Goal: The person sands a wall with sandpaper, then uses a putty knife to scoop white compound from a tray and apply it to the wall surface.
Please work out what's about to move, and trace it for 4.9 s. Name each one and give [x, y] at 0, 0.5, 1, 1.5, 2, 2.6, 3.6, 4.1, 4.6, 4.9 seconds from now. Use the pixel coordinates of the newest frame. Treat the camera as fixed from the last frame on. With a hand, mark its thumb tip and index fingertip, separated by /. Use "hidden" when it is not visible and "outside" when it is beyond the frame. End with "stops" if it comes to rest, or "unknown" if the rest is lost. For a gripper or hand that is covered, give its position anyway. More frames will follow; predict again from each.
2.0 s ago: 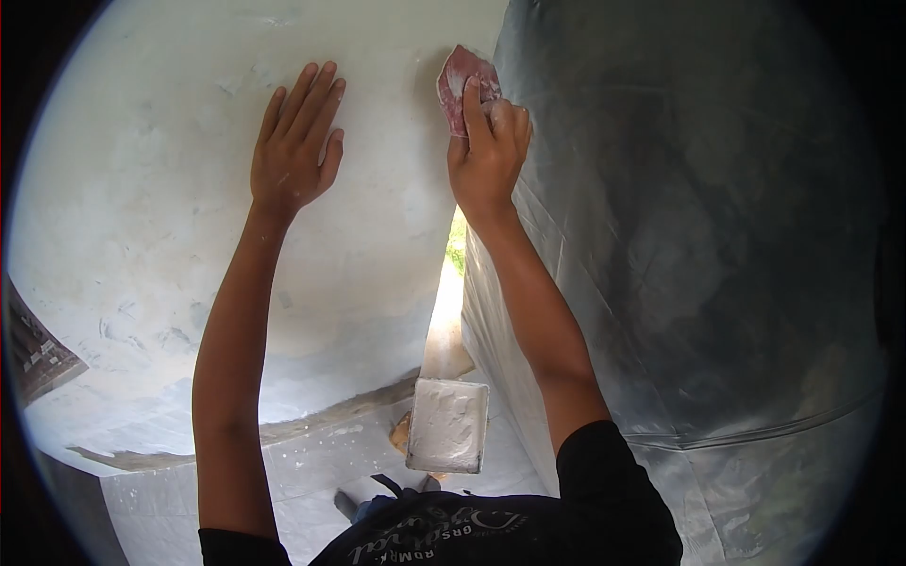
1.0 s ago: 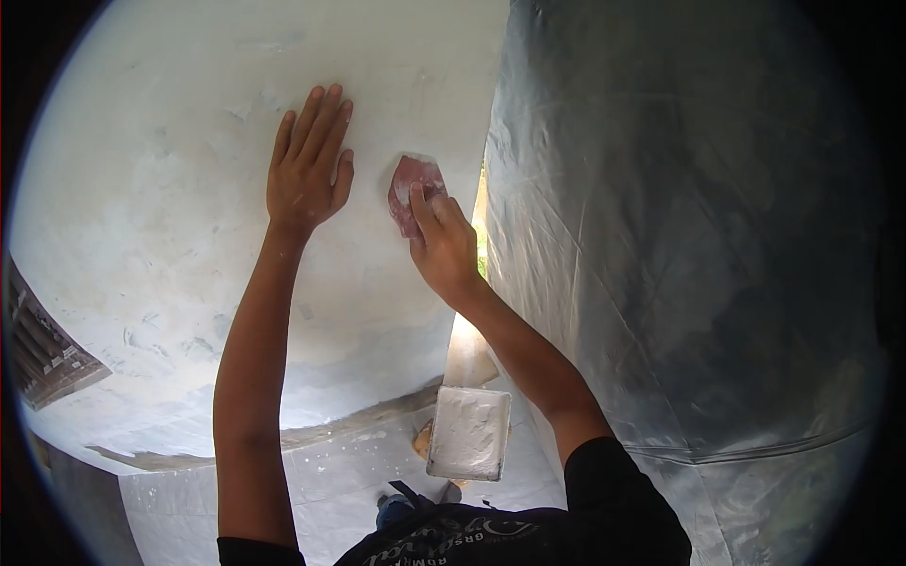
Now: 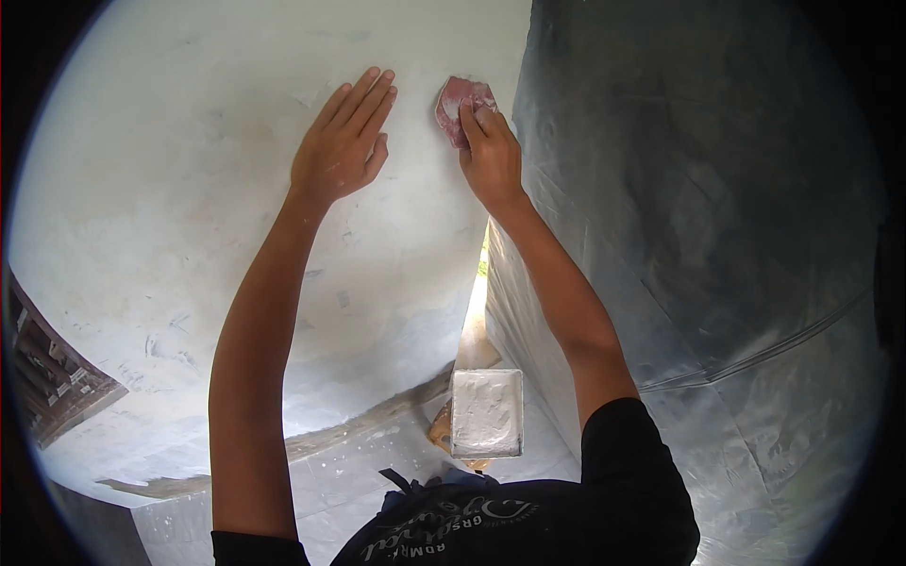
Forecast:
red plastic putty scraper: [462, 109] [472, 102] [476, 123] [454, 153] [435, 154] [440, 155] [439, 172] [457, 139] [454, 109] [434, 168]
right hand: [471, 144]/[465, 107] [475, 141]/[470, 103] [475, 153]/[478, 118] [454, 181]/[461, 144] [445, 178]/[446, 144] [447, 185]/[448, 146] [444, 201]/[442, 166] [459, 170]/[465, 133] [458, 143]/[463, 108] [439, 200]/[440, 152]

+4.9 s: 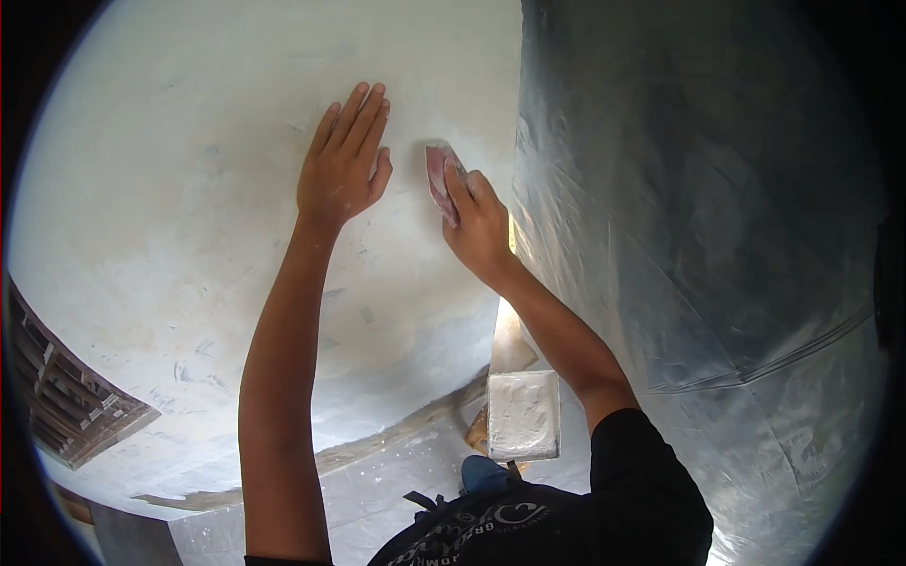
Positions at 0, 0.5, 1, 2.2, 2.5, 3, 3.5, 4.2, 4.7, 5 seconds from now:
red plastic putty scraper: [443, 177] [440, 206] [441, 212] [490, 110] [464, 145] [426, 247] [490, 160] [435, 160] [433, 164] [449, 175]
right hand: [453, 209]/[447, 161] [457, 227]/[442, 189] [455, 237]/[445, 193] [501, 153]/[494, 117] [472, 181]/[461, 150] [431, 274]/[425, 247] [484, 188]/[484, 171] [446, 196]/[430, 162] [446, 197]/[428, 161] [461, 212]/[449, 170]

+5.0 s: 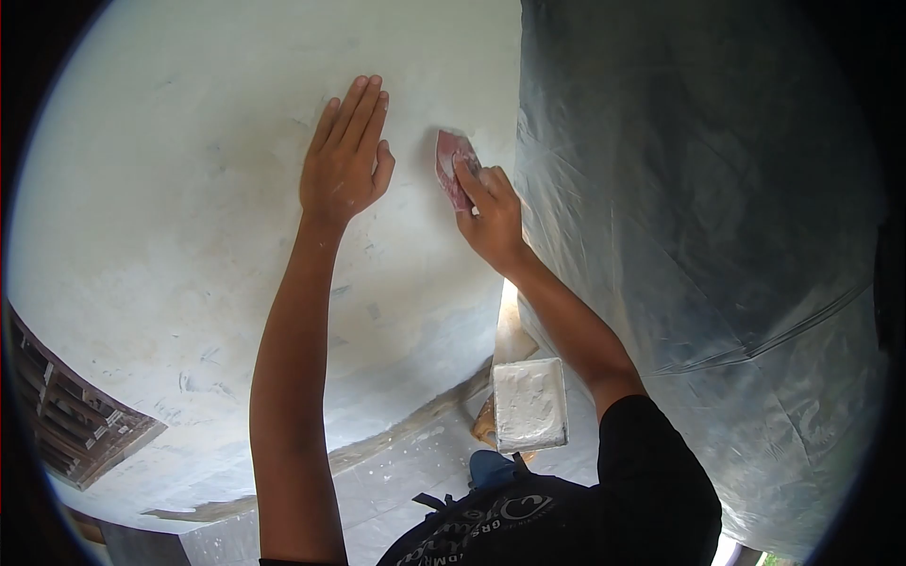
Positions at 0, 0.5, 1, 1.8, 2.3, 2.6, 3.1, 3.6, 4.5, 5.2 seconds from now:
red plastic putty scraper: [454, 166] [455, 199] [450, 230] [572, 295] [579, 356] [570, 387] [525, 408] [501, 391] [504, 414] [470, 420]
right hand: [467, 202]/[455, 161] [467, 224]/[459, 185] [461, 256]/[453, 219] [569, 314]/[564, 301] [579, 369]/[575, 362] [570, 395]/[567, 394] [523, 419]/[524, 419] [495, 401]/[499, 394] [499, 417]/[496, 415] [469, 425]/[465, 424]

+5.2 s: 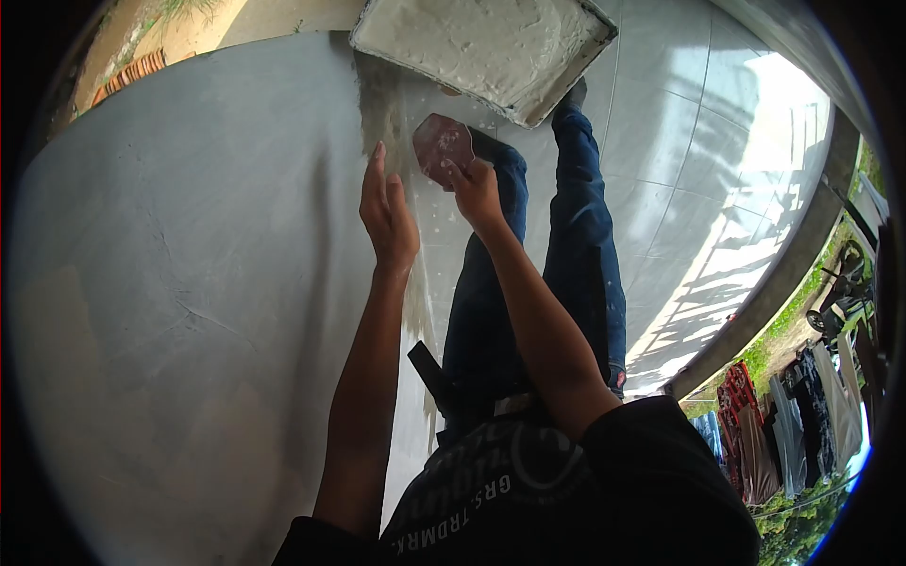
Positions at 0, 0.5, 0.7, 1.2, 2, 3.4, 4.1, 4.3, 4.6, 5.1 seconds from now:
red plastic putty scraper: [443, 149] [482, 95] [468, 84] [443, 41] [456, 70] [568, 68] [568, 86] [561, 87] [559, 90] [572, 83]
left hand: [392, 173]/[381, 145] [401, 167]/[390, 142] [400, 166]/[390, 142] [413, 176]/[403, 150] [420, 173]/[411, 148] [432, 149]/[422, 123] [442, 149]/[430, 123] unknown
right hand: [450, 159]/[444, 160] [511, 100]/[504, 95] [494, 86]/[485, 82] [465, 52]/[469, 51] [478, 79]/[471, 67] [586, 73]/[590, 66] [568, 96]/[575, 97] [559, 95]/[565, 95] [557, 98]/[557, 93] [576, 95]/[583, 94]

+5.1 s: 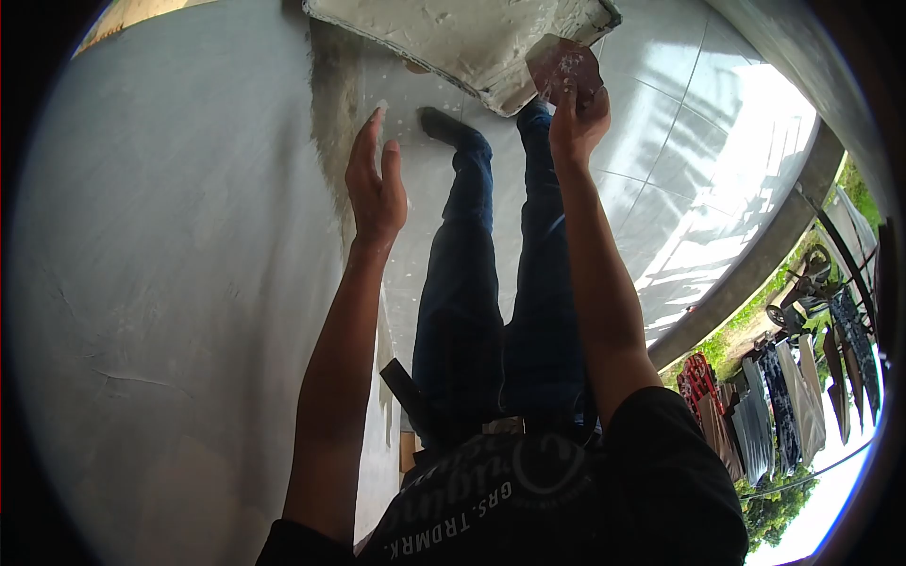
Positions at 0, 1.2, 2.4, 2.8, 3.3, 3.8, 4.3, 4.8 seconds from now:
red plastic putty scraper: [562, 69] [470, 57] [476, 31] [507, 20] [658, 23] hidden hidden hidden
right hand: [566, 84]/[573, 83] [491, 53]/[484, 34] [494, 31]/[495, 13] [534, 20]/[517, 3] [702, 64]/outside unknown

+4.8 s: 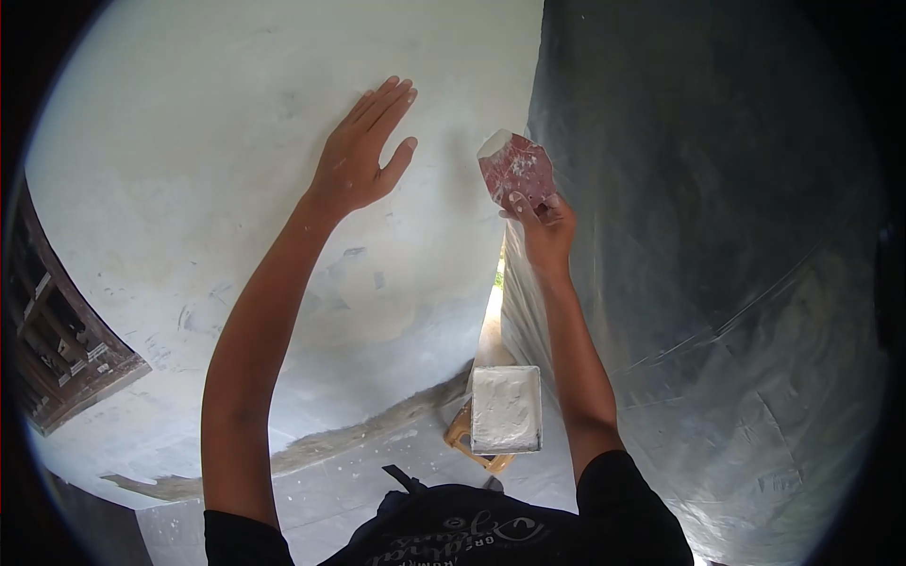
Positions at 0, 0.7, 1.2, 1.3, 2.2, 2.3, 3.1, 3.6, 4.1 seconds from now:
red plastic putty scraper: [515, 171] [460, 114] [456, 176] [470, 155] [462, 108] [452, 132] [457, 164] [458, 178] [460, 185]
left hand: [406, 138]/[414, 95] [396, 121]/[408, 70] [395, 125]/[408, 71] [394, 126]/[408, 71] [395, 117]/[414, 73] [394, 117]/[415, 72] stops
right hand: [514, 195]/[514, 183] [473, 143]/[464, 115] [465, 202]/[458, 171] [475, 183]/[471, 150] [471, 136]/[461, 108] [463, 158]/[451, 131] [471, 185]/[454, 160] [475, 195]/[459, 163] [474, 199]/[458, 170]

